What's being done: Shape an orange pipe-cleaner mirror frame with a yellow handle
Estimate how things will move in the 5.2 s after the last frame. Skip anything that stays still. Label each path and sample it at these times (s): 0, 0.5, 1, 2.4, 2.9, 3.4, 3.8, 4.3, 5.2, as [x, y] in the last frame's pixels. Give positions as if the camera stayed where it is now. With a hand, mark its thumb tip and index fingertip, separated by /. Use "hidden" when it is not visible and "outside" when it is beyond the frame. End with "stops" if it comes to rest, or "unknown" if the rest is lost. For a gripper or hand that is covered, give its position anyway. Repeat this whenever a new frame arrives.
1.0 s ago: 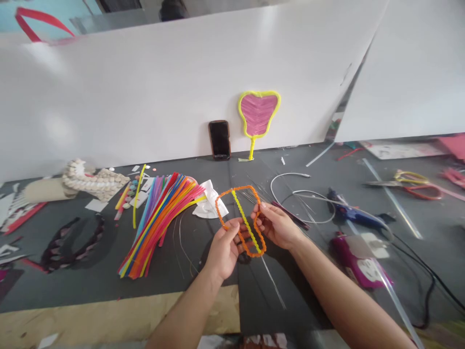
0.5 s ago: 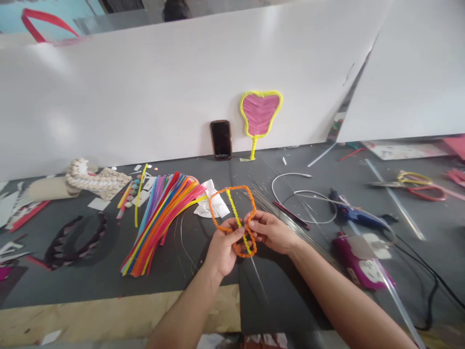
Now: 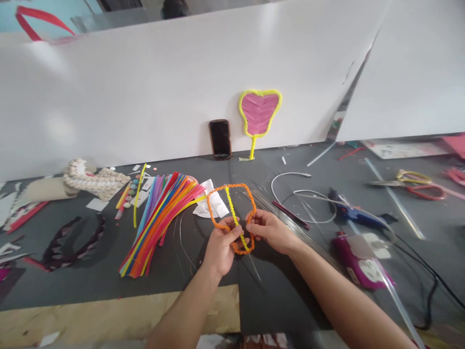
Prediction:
orange pipe-cleaner frame with yellow stem: [235, 215] [235, 214] [226, 207] [244, 186] [249, 187] [251, 190] [237, 195] [234, 208] [229, 214]
left hand: [242, 226]/[238, 220] [241, 225]/[237, 217] [239, 226]/[230, 209] [230, 219]/[225, 214] unknown
right hand: [245, 227]/[247, 222] [246, 224]/[247, 220] [247, 226]/[244, 228] [243, 224]/[245, 223] [248, 228]/[247, 224] [250, 237]/[248, 230] [246, 238]/[245, 237] [244, 233]/[239, 223] [263, 209]/[259, 201]

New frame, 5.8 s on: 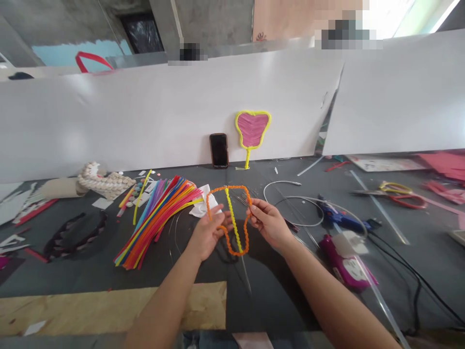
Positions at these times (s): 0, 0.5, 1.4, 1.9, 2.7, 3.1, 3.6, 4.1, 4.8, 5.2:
orange pipe-cleaner frame with yellow stem: [232, 217] [228, 233] [235, 245] [235, 248] [238, 240] [239, 246] [238, 246] [242, 246] [237, 248] [237, 249]
left hand: [223, 214]/[224, 207] [228, 203]/[233, 200] [235, 210]/[239, 212] [236, 212]/[243, 216] [232, 207]/[234, 204] [237, 210]/[237, 213] [239, 214]/[240, 211] [237, 215]/[240, 216] stops
right hand: [251, 207]/[248, 203] [240, 218]/[237, 216] [243, 210]/[243, 218] [244, 211]/[247, 219] [252, 203]/[247, 210] [251, 205]/[251, 216] [249, 206]/[248, 217] [249, 206]/[247, 217] [244, 217]/[248, 228] [242, 217]/[247, 229]

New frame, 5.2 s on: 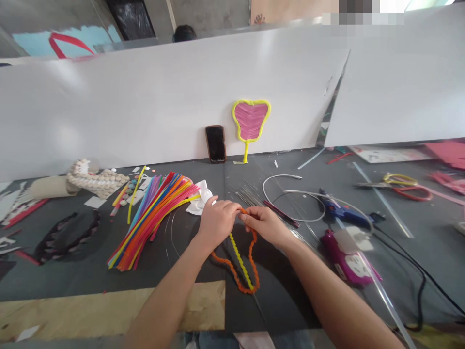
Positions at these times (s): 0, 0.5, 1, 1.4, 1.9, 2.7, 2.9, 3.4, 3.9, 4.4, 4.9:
orange pipe-cleaner frame with yellow stem: [235, 248] [226, 220] [222, 224] [222, 224] [221, 226] [225, 217] [227, 225] [232, 238] [234, 241] [235, 257] [239, 252]
left hand: [236, 209]/[241, 211] [217, 196]/[218, 197] [212, 197]/[215, 201] [212, 196]/[214, 200] [210, 197]/[211, 208] [213, 195]/[214, 195] [216, 199]/[218, 203] [227, 204]/[229, 208] [227, 206]/[229, 212] [240, 217]/[240, 220] [238, 216]/[239, 213]
right hand: [240, 216]/[245, 227] [237, 230]/[235, 224] [237, 230]/[236, 236] [236, 229]/[238, 237] [234, 233]/[234, 239] [235, 224]/[233, 229] [236, 220]/[233, 217] [239, 215]/[236, 215] [239, 215]/[236, 217] [248, 218]/[242, 218] [250, 214]/[243, 215]

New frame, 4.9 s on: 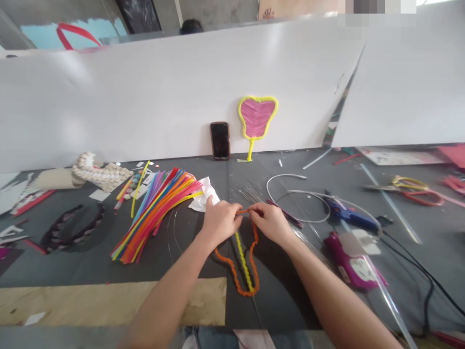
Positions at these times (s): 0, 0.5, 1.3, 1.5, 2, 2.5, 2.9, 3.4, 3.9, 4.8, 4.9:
orange pipe-cleaner frame with yellow stem: [241, 250] [242, 252] [246, 236] [246, 235] [250, 199] [234, 208] [230, 208] [230, 208] [228, 206] [235, 217] [235, 216]
left hand: [241, 214]/[242, 211] [240, 213]/[239, 217] [234, 212]/[237, 206] [232, 200]/[233, 194] [252, 220]/[252, 208] [241, 223]/[240, 216] [243, 226]/[240, 216] [242, 224]/[239, 217] [229, 210]/[233, 202] unknown
right hand: [253, 213]/[246, 213] [251, 215]/[247, 214] [256, 199]/[251, 203] [252, 204]/[251, 206] [276, 186]/[271, 184] [251, 201]/[247, 208] [248, 205]/[243, 206] [245, 207]/[242, 213] [238, 214]/[241, 216] [247, 218]/[252, 221] [244, 223]/[248, 225]

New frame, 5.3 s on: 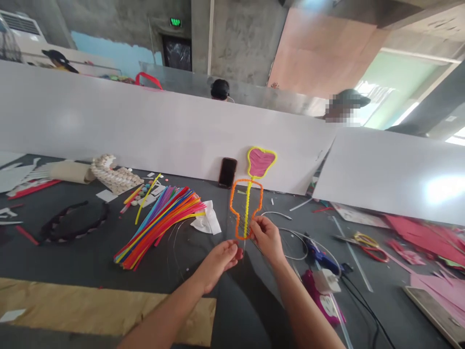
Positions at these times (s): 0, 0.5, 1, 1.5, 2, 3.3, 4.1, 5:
orange pipe-cleaner frame with yellow stem: [246, 208] [237, 209] [239, 213] [237, 213] [236, 213] [229, 214] [231, 222] [227, 226]
left hand: [238, 244]/[241, 245] [236, 228]/[233, 238] [238, 231]/[238, 237] [238, 231]/[237, 238] [236, 231]/[236, 238] [230, 227]/[231, 226] [238, 237]/[236, 236] [238, 238]/[235, 232]
right hand: [249, 222]/[250, 226] [252, 215]/[245, 215] [250, 216]/[242, 221] [250, 215]/[245, 225] [245, 220]/[242, 226] [235, 230]/[235, 235] [248, 216]/[243, 224] [250, 227]/[249, 217]

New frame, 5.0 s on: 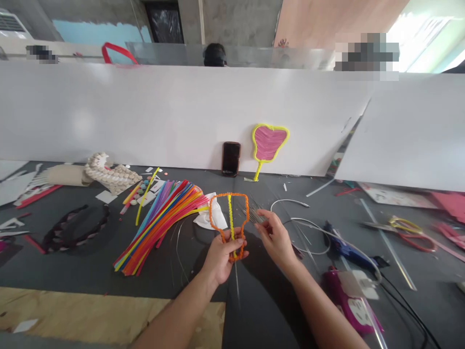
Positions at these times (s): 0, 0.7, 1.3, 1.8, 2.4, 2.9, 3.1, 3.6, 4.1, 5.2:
orange pipe-cleaner frame with yellow stem: [232, 224] [235, 227] [235, 227] [237, 221] [240, 222] [239, 235] [240, 242] [242, 243] stops
left hand: [245, 239]/[241, 230] [249, 241]/[246, 236] [249, 241]/[245, 238] [243, 232]/[242, 227] [231, 225]/[225, 218] [246, 225]/[251, 220] [244, 238]/[251, 238] [250, 240]/[261, 235] [250, 239]/[260, 240] [232, 217]/[238, 214]
right hand: [259, 225]/[257, 212] [252, 232]/[244, 224] [253, 231]/[244, 226] [248, 228]/[247, 228] [248, 230]/[244, 230] [245, 242]/[241, 248] [248, 249]/[250, 252] [255, 246]/[256, 249] [258, 245]/[258, 250] [265, 235]/[264, 240]

